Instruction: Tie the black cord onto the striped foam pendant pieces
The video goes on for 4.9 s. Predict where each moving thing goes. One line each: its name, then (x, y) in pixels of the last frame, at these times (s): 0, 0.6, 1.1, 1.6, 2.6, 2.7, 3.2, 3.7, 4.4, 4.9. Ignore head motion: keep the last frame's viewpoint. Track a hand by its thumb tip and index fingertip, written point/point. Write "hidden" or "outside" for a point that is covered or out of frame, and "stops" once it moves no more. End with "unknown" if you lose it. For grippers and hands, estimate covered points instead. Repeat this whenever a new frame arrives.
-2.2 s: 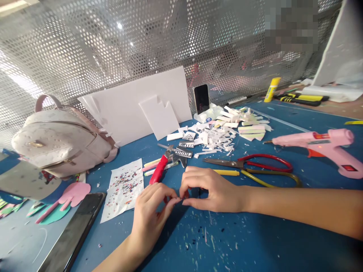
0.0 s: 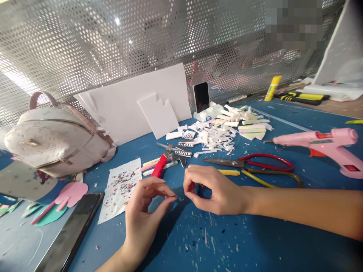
thin black cord: (199, 190) (199, 194) stops
left hand: (171, 195)/(164, 184) (173, 198)/(168, 186) (175, 200)/(170, 186) (175, 201)/(169, 184) (176, 201)/(169, 185) (176, 202)/(170, 185) (177, 202)/(171, 185) (176, 201)/(168, 183) stops

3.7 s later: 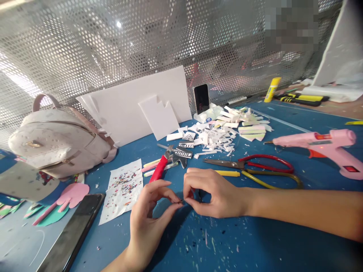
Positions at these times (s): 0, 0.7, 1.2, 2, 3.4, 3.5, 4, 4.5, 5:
left hand: (177, 202)/(169, 184) (176, 199)/(167, 183) (176, 199)/(168, 183) (176, 201)/(169, 184) (185, 207)/(188, 200) (200, 219)/(204, 218) (225, 233)/(224, 232) (183, 199)/(185, 201) (176, 195)/(173, 188)
right hand: (189, 199)/(191, 203) (189, 198)/(192, 202) (189, 199)/(192, 202) (189, 199)/(192, 201) (183, 194)/(185, 197) (183, 185)/(185, 188) (184, 185)/(185, 186) (184, 184)/(186, 186) (189, 196)/(193, 196)

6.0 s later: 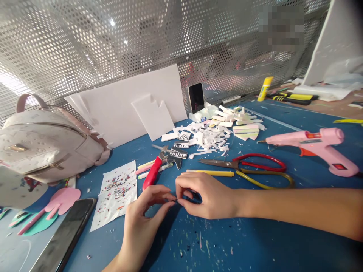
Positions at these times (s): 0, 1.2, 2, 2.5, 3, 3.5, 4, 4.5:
thin black cord: (194, 198) (194, 199) (192, 192) (192, 189) (192, 192) (191, 200) (190, 209) (187, 197)
left hand: (170, 201)/(171, 193) (173, 202)/(175, 201) (168, 196)/(171, 200) (169, 197)/(173, 199) (169, 200)/(176, 204) (165, 202)/(173, 210) (167, 197)/(173, 204) (223, 236)/(230, 229)
right hand: (182, 203)/(186, 202) (183, 204)/(184, 205) (179, 198)/(179, 198) (179, 195)/(181, 198) (177, 200)/(178, 202) (177, 183)/(174, 189) (175, 204)/(176, 204) (175, 184)/(173, 189)

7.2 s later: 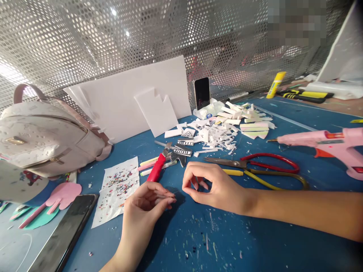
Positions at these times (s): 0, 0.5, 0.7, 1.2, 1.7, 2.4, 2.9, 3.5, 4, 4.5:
thin black cord: (200, 188) (201, 191) (201, 190) (201, 191) (200, 194) (198, 195) (199, 202) (197, 194) (198, 201) (198, 194)
left hand: (171, 195)/(167, 194) (171, 196)/(167, 195) (171, 196)/(167, 196) (171, 196)/(168, 198) (174, 199)/(177, 203) (173, 197)/(179, 198) (173, 195)/(174, 192) (174, 197)/(176, 200) (172, 195)/(174, 200) (168, 192)/(168, 192)
right hand: (186, 189)/(188, 192) (187, 192)/(189, 195) (187, 192)/(189, 196) (187, 193)/(189, 196) (186, 197)/(189, 199) (185, 196)/(187, 199) (184, 190)/(187, 192) (185, 199)/(182, 196) (182, 193)/(184, 194) (182, 181)/(185, 184)

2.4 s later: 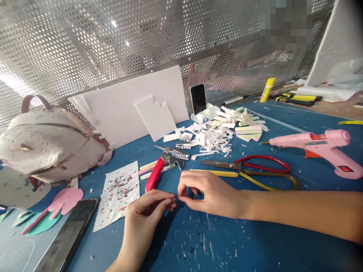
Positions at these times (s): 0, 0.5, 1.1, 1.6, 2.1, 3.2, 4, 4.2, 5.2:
thin black cord: (195, 196) (195, 202) (193, 195) (194, 202) (193, 195) (196, 186) (197, 188) (196, 192) (195, 199)
left hand: (171, 198)/(176, 199) (171, 197)/(172, 194) (172, 198)/(173, 201) (169, 197)/(172, 201) (166, 194)/(166, 194) unknown
right hand: (182, 198)/(184, 200) (181, 192)/(183, 193) (182, 200)/(179, 198) (179, 194)/(181, 195) (179, 183)/(182, 186) (183, 185)/(184, 187) (183, 188)/(184, 191) (183, 192)/(185, 196) (183, 203)/(182, 205)

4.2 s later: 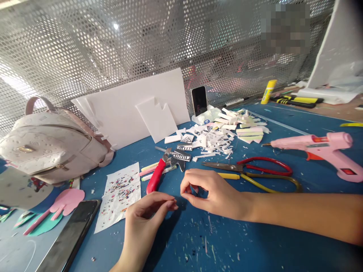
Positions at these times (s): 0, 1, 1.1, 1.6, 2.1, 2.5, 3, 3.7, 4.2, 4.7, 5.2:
thin black cord: (198, 193) (197, 201) (197, 202) (197, 202) (198, 192) hidden hidden hidden hidden hidden hidden
left hand: (172, 200)/(175, 201) (175, 202)/(177, 201) (177, 203)/(176, 195) (181, 209)/(175, 196) (181, 215)/(184, 222) (188, 219)/(192, 223) (198, 229)/(203, 237) (171, 197)/(164, 192) (170, 197)/(162, 190) (170, 195)/(159, 188) (173, 197)/(162, 187)
right hand: (185, 194)/(187, 198) (185, 205)/(184, 207) (185, 207)/(181, 207) (186, 207)/(185, 209) (185, 191)/(184, 191) (183, 186)/(183, 188) (183, 187)/(183, 190) (189, 190)/(191, 190) (190, 189)/(192, 189) stops

